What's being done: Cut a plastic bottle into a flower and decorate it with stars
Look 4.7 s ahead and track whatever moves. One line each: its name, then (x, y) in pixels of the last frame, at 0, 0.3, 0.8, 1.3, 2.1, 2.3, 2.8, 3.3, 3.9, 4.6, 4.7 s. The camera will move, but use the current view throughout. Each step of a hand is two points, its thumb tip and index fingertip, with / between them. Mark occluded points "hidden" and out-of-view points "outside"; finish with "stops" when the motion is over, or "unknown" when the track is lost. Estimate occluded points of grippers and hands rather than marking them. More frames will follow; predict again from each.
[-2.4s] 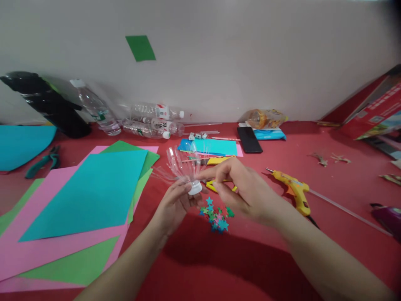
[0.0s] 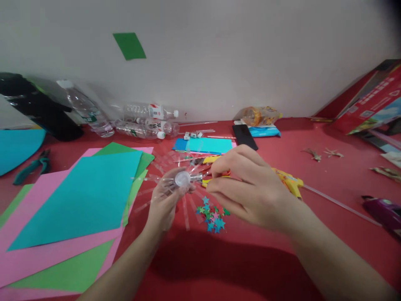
clear plastic bottle flower with white cap: (182, 179) (179, 179) (190, 185) (193, 186) (193, 187) (191, 187) (191, 187) (189, 185) (187, 183) (177, 175) (177, 175)
left hand: (187, 186)/(182, 169) (183, 185)/(178, 169) (192, 191)/(194, 181) (195, 190)/(201, 182) (195, 189)/(202, 190) (193, 188)/(199, 191) (194, 187)/(200, 189) (191, 186)/(194, 189) (189, 188)/(189, 175) (186, 183)/(180, 167) (186, 182)/(179, 167)
right hand: (220, 183)/(214, 197) (217, 194)/(212, 204) (203, 190)/(199, 186) (210, 179)/(208, 177) (204, 182)/(189, 157) (202, 183)/(186, 160) (200, 181)/(187, 158) (199, 184)/(187, 161) (205, 188)/(193, 164) (205, 181)/(201, 171) (205, 181)/(202, 169)

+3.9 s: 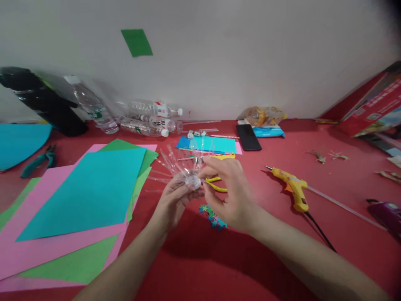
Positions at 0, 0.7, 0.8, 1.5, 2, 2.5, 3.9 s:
clear plastic bottle flower with white cap: (193, 180) (182, 172) (182, 172) (183, 175) (187, 169) (177, 180) (187, 191)
left hand: (194, 185)/(194, 173) (191, 180)/(185, 165) (191, 179)/(184, 165) (192, 179)/(186, 168) (190, 174)/(190, 170) (182, 186)/(181, 178) (194, 197)/(190, 185)
right hand: (210, 185)/(201, 161) (210, 179)/(206, 169) (210, 179)/(207, 167) (213, 179)/(211, 166) (239, 145)/(235, 144) (211, 162)/(211, 171) (211, 171)/(212, 176)

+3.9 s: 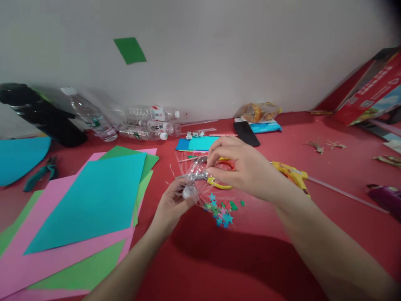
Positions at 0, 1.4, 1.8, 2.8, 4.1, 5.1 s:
clear plastic bottle flower with white cap: (190, 190) (190, 190) (190, 190) (190, 186) (178, 183) (178, 182)
left hand: (198, 196)/(193, 184) (196, 197)/(193, 182) (196, 198)/(191, 184) (193, 193)/(190, 180) (184, 187)/(178, 176) (184, 188)/(177, 176)
right hand: (212, 168)/(213, 173) (214, 161)/(216, 171) (213, 160)/(217, 172) (212, 181)/(211, 182) (191, 186)/(193, 190) (190, 184)/(192, 171)

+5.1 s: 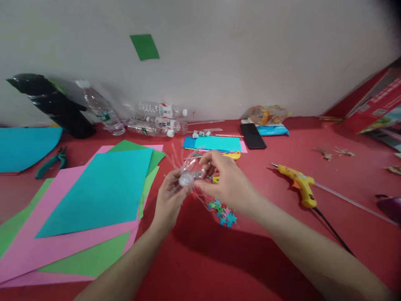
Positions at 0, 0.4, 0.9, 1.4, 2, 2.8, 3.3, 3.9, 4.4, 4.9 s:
left hand: (191, 184)/(184, 172) (193, 184)/(186, 174) (196, 187)/(189, 176) (200, 190)/(191, 177) (201, 191)/(192, 178) (196, 186)/(189, 175) (196, 186)/(189, 175) (197, 189)/(188, 177) stops
right hand: (198, 180)/(201, 168) (200, 184)/(197, 189) (200, 185)/(196, 190) (200, 185)/(200, 191) (201, 185)/(200, 193) (203, 180)/(201, 183) (218, 162)/(214, 161) (212, 168)/(214, 176) (209, 172)/(209, 178) (207, 176)/(207, 181)

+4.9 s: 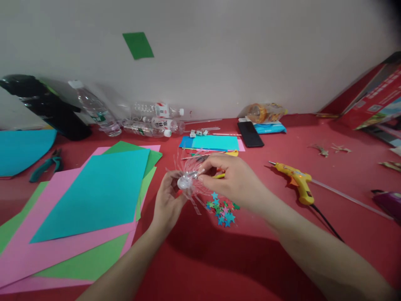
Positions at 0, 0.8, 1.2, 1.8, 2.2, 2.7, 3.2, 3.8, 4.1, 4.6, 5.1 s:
left hand: (191, 188)/(183, 177) (186, 188)/(174, 178) (187, 189)/(174, 180) unknown
right hand: (203, 176)/(203, 181) (201, 179)/(202, 183) (198, 181)/(200, 183) (197, 182)/(201, 182) (204, 171)/(208, 169) (211, 176)/(211, 178) (204, 179)/(208, 180) (200, 186)/(192, 172) (198, 183)/(191, 163) (198, 184)/(188, 152) (197, 182)/(184, 152)

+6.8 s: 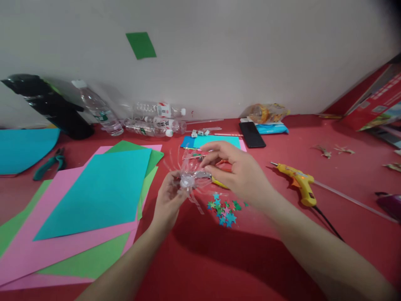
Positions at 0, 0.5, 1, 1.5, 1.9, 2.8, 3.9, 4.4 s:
right hand: (211, 166)/(201, 151) (207, 170)/(203, 169) (207, 181)/(207, 187) (205, 181)/(205, 184) (199, 187)/(197, 190) (199, 188)/(197, 192) (192, 188)/(192, 193) (192, 187)/(192, 192)

